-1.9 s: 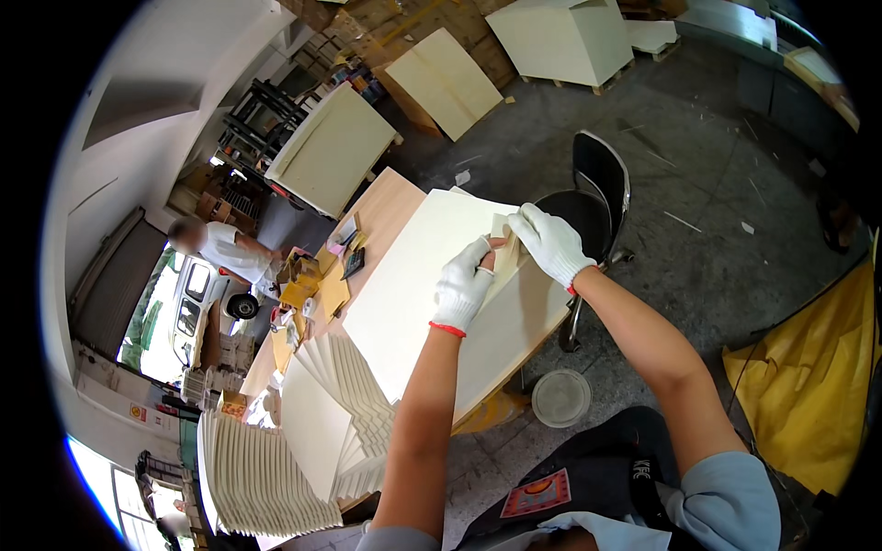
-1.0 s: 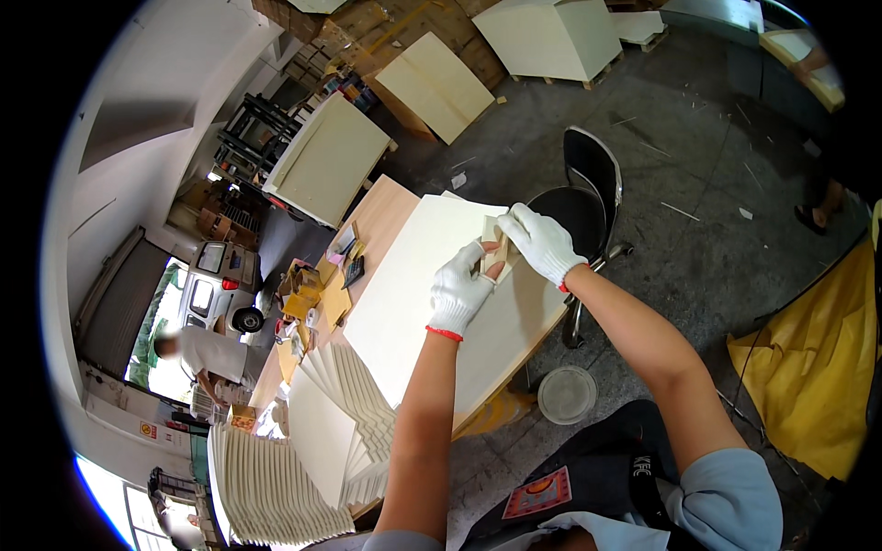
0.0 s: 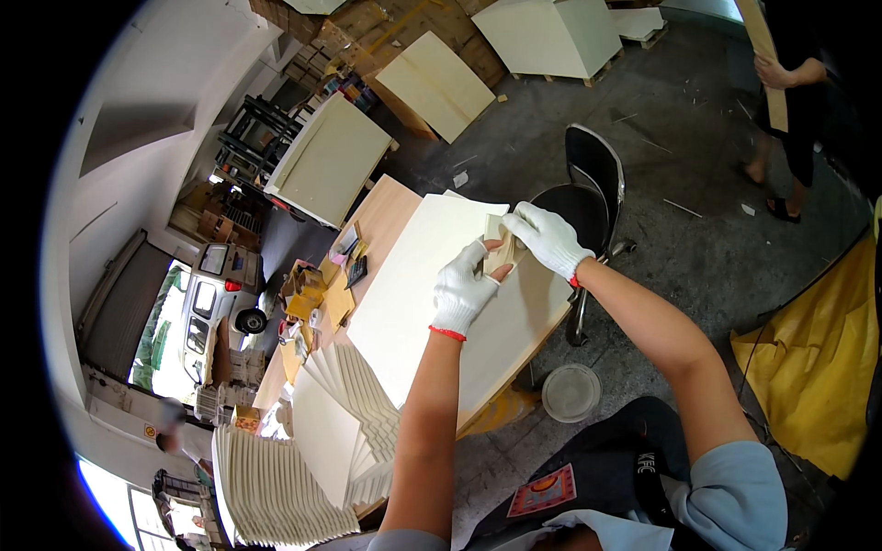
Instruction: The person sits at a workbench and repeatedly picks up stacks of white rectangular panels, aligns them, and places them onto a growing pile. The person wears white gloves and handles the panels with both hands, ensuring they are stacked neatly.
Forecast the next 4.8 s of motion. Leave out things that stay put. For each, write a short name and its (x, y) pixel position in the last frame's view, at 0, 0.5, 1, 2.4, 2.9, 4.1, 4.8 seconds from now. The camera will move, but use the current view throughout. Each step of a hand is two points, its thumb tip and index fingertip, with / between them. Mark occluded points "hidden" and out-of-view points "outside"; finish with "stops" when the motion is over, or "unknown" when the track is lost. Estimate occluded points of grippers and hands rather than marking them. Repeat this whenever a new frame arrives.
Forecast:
right hand: (508, 218)/(517, 226) (520, 219)/(542, 226) (512, 239)/(528, 228) (505, 219)/(517, 221) (506, 219)/(519, 225) (522, 245)/(539, 236) (508, 223)/(513, 226)

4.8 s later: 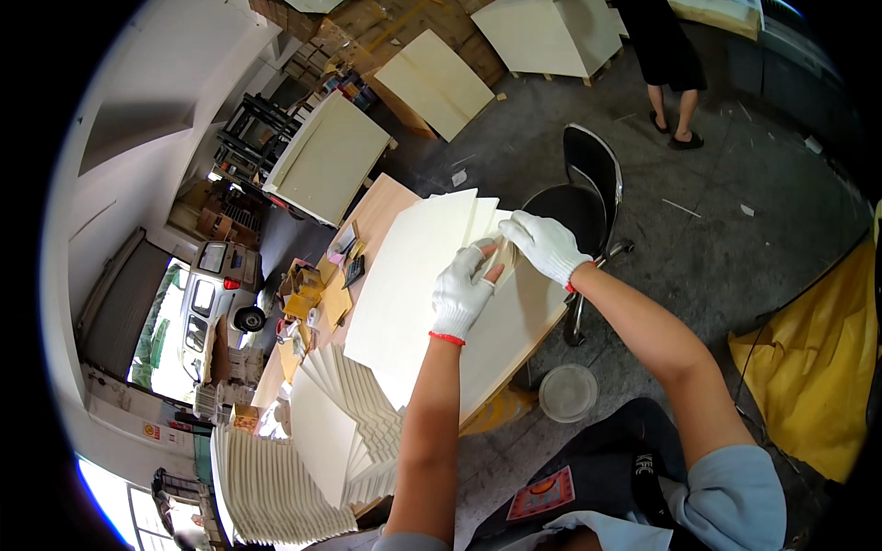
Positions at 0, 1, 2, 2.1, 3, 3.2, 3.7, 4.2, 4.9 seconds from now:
fanned bundle of white sheets: (416, 287) (418, 285) (416, 284) (418, 282) (420, 284) (420, 285) (416, 293) (435, 332) (278, 415)
left hand: (498, 268)/(491, 247) (496, 267)/(492, 247) (493, 264)/(493, 248) (498, 266)/(497, 250) (491, 264)/(495, 247) (499, 272)/(499, 247) (460, 393)/(464, 386) (434, 408)/(458, 378) (340, 472)/(329, 466)
right hand: (505, 224)/(510, 228) (507, 224)/(513, 227) (504, 222)/(518, 230) (506, 222)/(519, 229) (508, 221)/(520, 231) (507, 221)/(513, 235) (440, 294)/(443, 307) (511, 311)/(526, 313) (347, 403)/(353, 392)

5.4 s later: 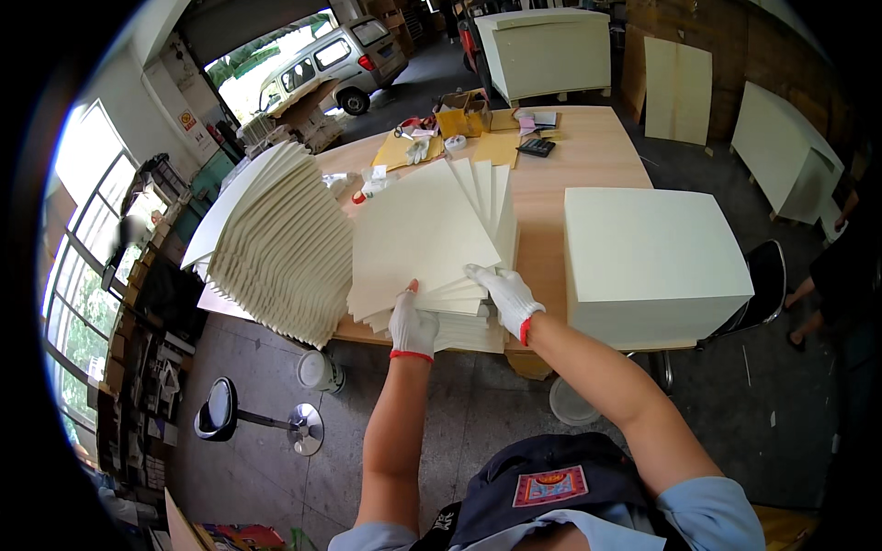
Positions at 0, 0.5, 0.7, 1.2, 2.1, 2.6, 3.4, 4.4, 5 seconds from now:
left hand: (409, 283)/(412, 280) (390, 346)/(405, 329) (505, 397)/(520, 395) (604, 410)/(604, 411) (472, 386)/(476, 382) (496, 403)/(503, 404) (613, 411)/(620, 405) (700, 258)/(718, 249) (713, 269)/(718, 245)
right hand: (466, 262)/(477, 284) (585, 400)/(574, 405) (634, 452)/(638, 452) outside (527, 502)/(531, 504) (570, 513)/(575, 519) (696, 382)/(689, 382) (752, 232)/(741, 245) (761, 250)/(747, 252)

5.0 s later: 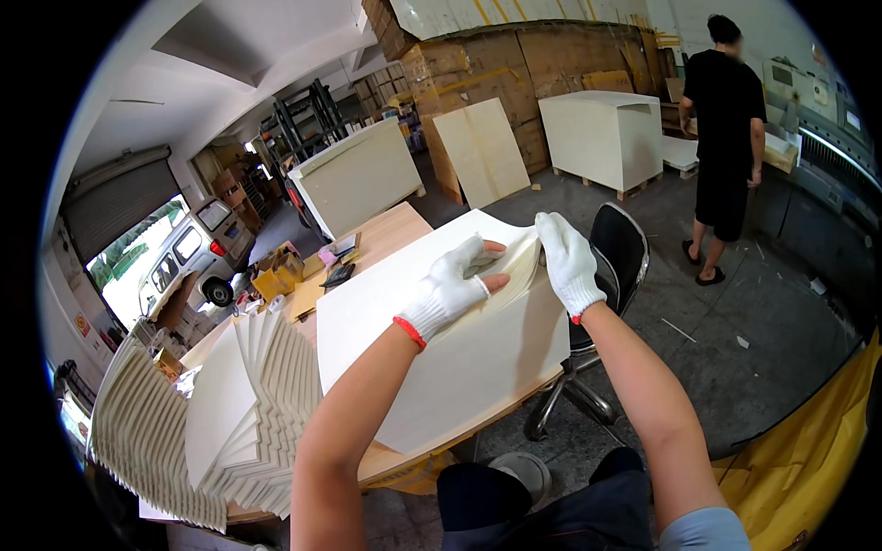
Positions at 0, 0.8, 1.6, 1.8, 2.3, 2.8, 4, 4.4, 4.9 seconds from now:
left hand: (504, 281)/(498, 253) (500, 283)/(497, 260) (499, 284)/(495, 264) (497, 276)/(500, 257) (499, 281)/(502, 256) (497, 259)/(498, 226) (508, 285)/(507, 263) (509, 281)/(505, 258) (495, 269)/(508, 260)
right hand: (545, 215)/(542, 233) (540, 216)/(539, 235) (539, 218)/(540, 234) (537, 217)/(540, 235) (538, 218)/(541, 236) (536, 224)/(545, 240) (535, 221)/(540, 237) (536, 221)/(540, 237) (535, 246)/(559, 253)

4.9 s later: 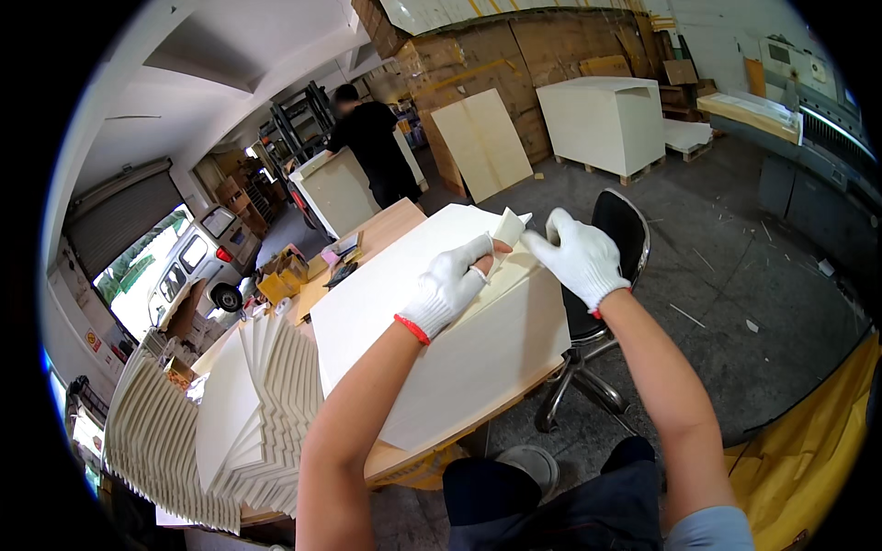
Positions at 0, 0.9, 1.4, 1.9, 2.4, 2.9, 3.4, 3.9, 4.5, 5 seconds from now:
left hand: (493, 261)/(506, 251) (508, 274)/(508, 250) (504, 274)/(508, 256) (498, 262)/(506, 225) (506, 265)/(503, 239) (511, 276)/(508, 248) (496, 263)/(512, 252) (509, 274)/(509, 252) (512, 274)/(512, 254) (497, 268)/(510, 252)
right hand: (533, 236)/(559, 242) (537, 216)/(543, 239) (536, 217)/(541, 236) (533, 222)/(540, 237) (534, 221)/(537, 239) (536, 222)/(541, 241) (539, 245)/(551, 243) (538, 222)/(544, 242) stops

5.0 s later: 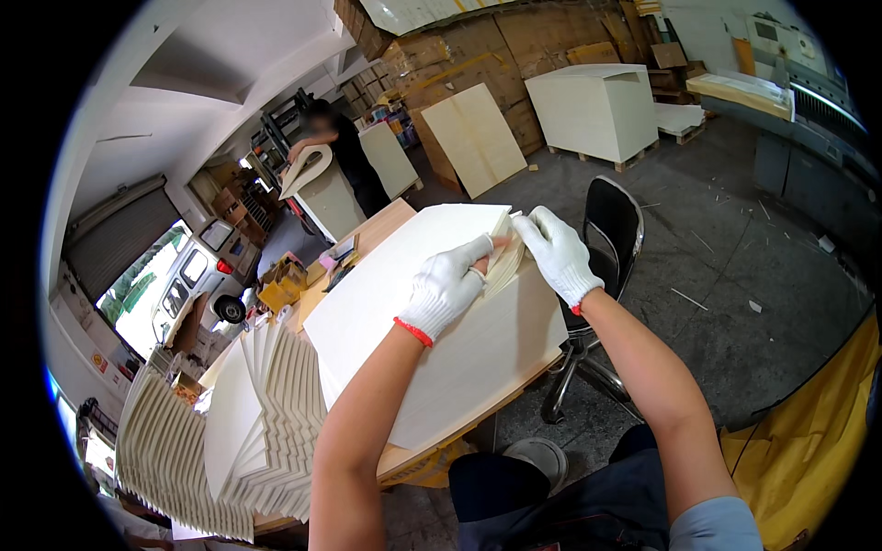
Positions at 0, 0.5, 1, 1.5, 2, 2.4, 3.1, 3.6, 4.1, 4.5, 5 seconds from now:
fanned bundle of white sheets: (401, 285) (403, 285) (397, 285) (397, 284) (394, 286) (395, 285) (396, 284) (397, 283) (396, 284) (391, 295) (411, 303)
left hand: (485, 264)/(497, 247) (496, 277)/(502, 250) (492, 269)/(494, 246) (496, 272)/(493, 250) (493, 263)/(491, 239) (498, 273)/(498, 251) (500, 274)/(498, 253) (489, 263)/(496, 246) (497, 273)/(507, 242) (488, 289)/(486, 250) (371, 406)/(409, 386)
right hand: (520, 216)/(530, 236) (523, 215)/(533, 233) (524, 253)/(550, 249) (523, 214)/(527, 232) (523, 217)/(528, 233) (524, 218)/(528, 231) (525, 218)/(530, 233) (522, 218)/(530, 236) (523, 219)/(534, 233) (490, 233)/(480, 236) (463, 298)/(462, 297)

